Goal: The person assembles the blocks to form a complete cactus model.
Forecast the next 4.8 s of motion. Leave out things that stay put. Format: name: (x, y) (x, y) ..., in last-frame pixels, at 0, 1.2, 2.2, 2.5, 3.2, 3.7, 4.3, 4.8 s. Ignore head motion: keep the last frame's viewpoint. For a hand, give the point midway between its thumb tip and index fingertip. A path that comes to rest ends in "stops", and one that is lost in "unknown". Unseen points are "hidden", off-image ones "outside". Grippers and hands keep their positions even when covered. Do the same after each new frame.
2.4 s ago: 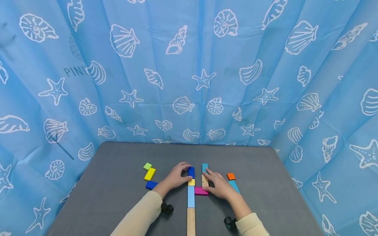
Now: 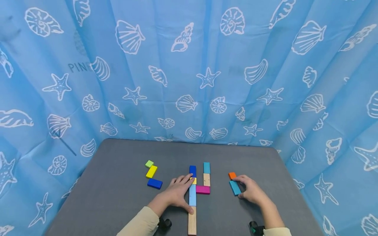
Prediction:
teal rectangular block: (235, 188) (225, 177) (211, 163) (207, 159) (201, 158) (196, 158) (193, 159) (193, 160)
right hand: (239, 189) (228, 177) (214, 163) (210, 159) (204, 158) (199, 158) stops

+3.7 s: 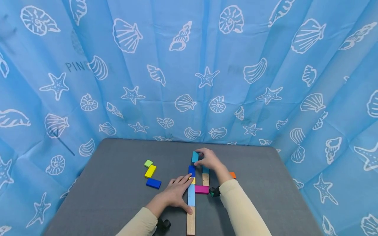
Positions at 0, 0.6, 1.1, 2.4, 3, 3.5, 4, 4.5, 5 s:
small orange block: (233, 175) (233, 175) (233, 175) (233, 175) (233, 175) (233, 175) (230, 174) (224, 168) (217, 162)
right hand: (198, 157) (195, 159) (197, 157) (210, 166) (227, 170) (235, 174) (234, 175) (226, 169) (220, 163)

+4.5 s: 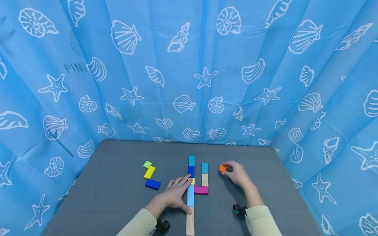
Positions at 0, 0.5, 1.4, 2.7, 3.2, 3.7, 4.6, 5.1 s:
small orange block: (223, 168) (216, 163) (207, 155) (192, 151) stops
right hand: (225, 169) (219, 164) (210, 156) (196, 151) (198, 149) (200, 153) (206, 179) unknown

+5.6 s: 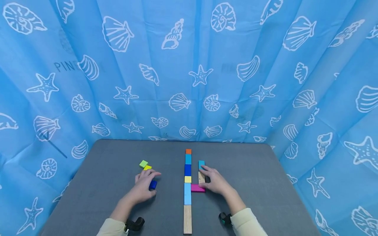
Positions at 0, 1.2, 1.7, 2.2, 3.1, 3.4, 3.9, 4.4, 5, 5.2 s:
dark blue rectangular block: (151, 185) (159, 177) (169, 173) (176, 174) stops
left hand: (162, 183) (165, 177) (176, 173) (182, 174) (185, 172) (175, 168) (165, 168) (151, 172) (152, 173) (155, 172)

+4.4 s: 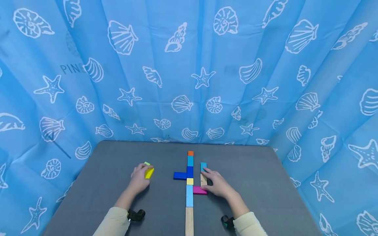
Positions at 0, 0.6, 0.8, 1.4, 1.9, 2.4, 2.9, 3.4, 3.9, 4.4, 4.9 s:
yellow rectangular block: (149, 173) (150, 174) (151, 173) (156, 171) (161, 168) (167, 164) (175, 165) stops
left hand: (153, 173) (154, 174) (157, 174) (161, 171) (166, 168) (172, 164) (179, 164) (181, 165) (182, 166) (175, 162) (163, 161)

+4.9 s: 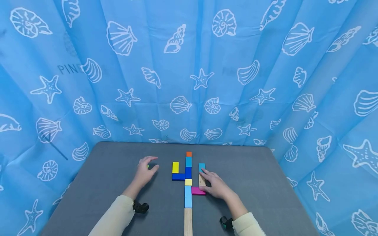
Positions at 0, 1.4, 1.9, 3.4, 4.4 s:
small light green block: hidden (143, 165) (146, 162) (161, 156) (174, 157)
left hand: (161, 161) (148, 165) (150, 161) (166, 156) (179, 158)

